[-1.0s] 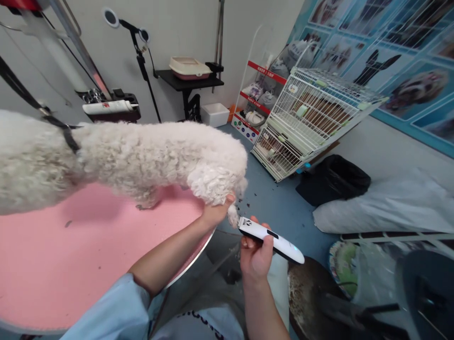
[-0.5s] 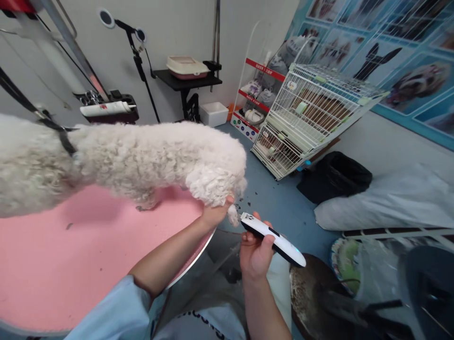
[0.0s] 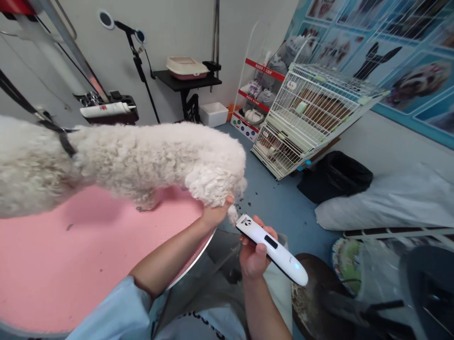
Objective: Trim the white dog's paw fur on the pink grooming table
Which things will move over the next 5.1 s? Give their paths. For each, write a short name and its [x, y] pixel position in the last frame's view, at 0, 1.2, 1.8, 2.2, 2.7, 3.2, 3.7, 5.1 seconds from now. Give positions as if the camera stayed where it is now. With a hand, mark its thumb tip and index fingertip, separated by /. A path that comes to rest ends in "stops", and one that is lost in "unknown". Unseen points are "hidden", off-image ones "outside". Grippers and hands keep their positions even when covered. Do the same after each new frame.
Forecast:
white and black pet clipper: [272, 249] [240, 231] [281, 247] [279, 264] [274, 269] [265, 264] [265, 274] [264, 258]
left hand: [233, 192]/[230, 195] [230, 190]/[231, 191] [241, 207]/[239, 207] [244, 205]/[240, 208] [245, 205]/[240, 208] [245, 204]/[242, 203] stops
right hand: [262, 242]/[264, 229] [219, 239]/[225, 223] [271, 241]/[269, 226] [256, 249]/[270, 239] [251, 248]/[268, 240] [247, 240]/[263, 234] [247, 246]/[262, 243] [247, 239]/[250, 231]

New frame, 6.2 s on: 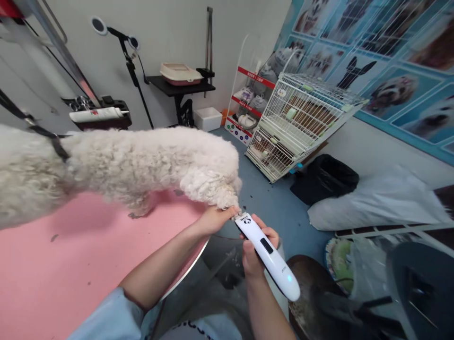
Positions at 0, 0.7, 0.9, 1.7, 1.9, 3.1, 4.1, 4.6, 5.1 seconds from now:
white and black pet clipper: [267, 255] [274, 256] [268, 248] [273, 237] [279, 261] [274, 236] [251, 273] [244, 264] [257, 275]
left hand: [239, 207]/[235, 209] [239, 205]/[236, 213] [238, 205]/[236, 207] [238, 205]/[237, 209] [238, 206]/[238, 205] [239, 206]/[237, 200] stops
right hand: [247, 241]/[262, 233] [259, 241]/[266, 230] [251, 237]/[258, 224] [258, 228]/[265, 216] [257, 245]/[272, 234] [251, 239]/[251, 219] [233, 248]/[251, 247] [228, 245]/[249, 242] [236, 273]/[257, 248]

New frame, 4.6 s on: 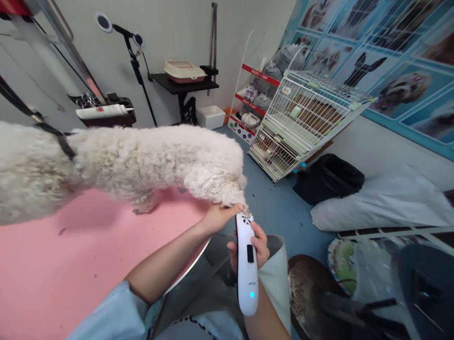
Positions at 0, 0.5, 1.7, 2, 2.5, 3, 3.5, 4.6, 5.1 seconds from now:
white and black pet clipper: [247, 263] [260, 273] [254, 266] [252, 264] [251, 259] [255, 274] [247, 274] [239, 265] [239, 261]
right hand: [231, 243]/[252, 240] [239, 271]/[260, 247] unknown

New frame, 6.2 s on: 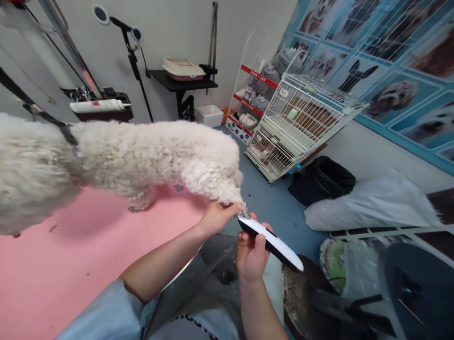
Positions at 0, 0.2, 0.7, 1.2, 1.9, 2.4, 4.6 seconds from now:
white and black pet clipper: [271, 243] [264, 262] [270, 245] [259, 233] [277, 242] [275, 246] [256, 269]
right hand: [261, 234]/[263, 224] [245, 242]/[260, 233] [267, 244]/[263, 228] [268, 229]/[258, 220] [274, 233]/[269, 222] [266, 237]/[267, 226] [244, 253]/[248, 252]

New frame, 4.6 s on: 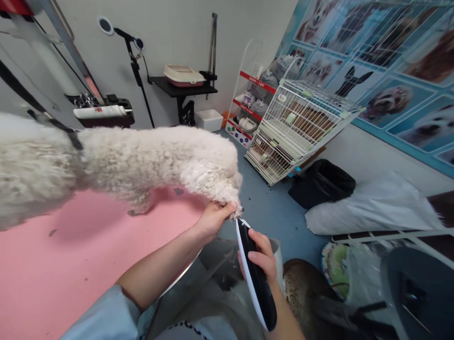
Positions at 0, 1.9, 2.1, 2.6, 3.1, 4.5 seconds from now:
white and black pet clipper: [255, 273] hidden [245, 266] [258, 260] [272, 238] [276, 238]

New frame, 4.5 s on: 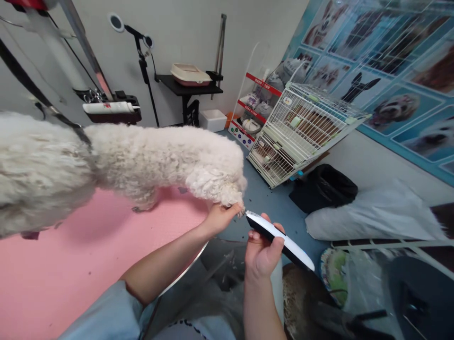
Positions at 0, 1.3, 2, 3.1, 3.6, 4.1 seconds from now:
white and black pet clipper: [279, 241] [275, 248] [248, 273] [220, 270] [217, 266] [226, 276]
left hand: [243, 203]/[240, 201] [229, 195]/[231, 210] unknown
right hand: [278, 234]/[274, 223] [273, 247]/[267, 232] [227, 251]/[244, 241] [214, 248]/[223, 227] [206, 251]/[223, 228] [213, 264]/[230, 255]

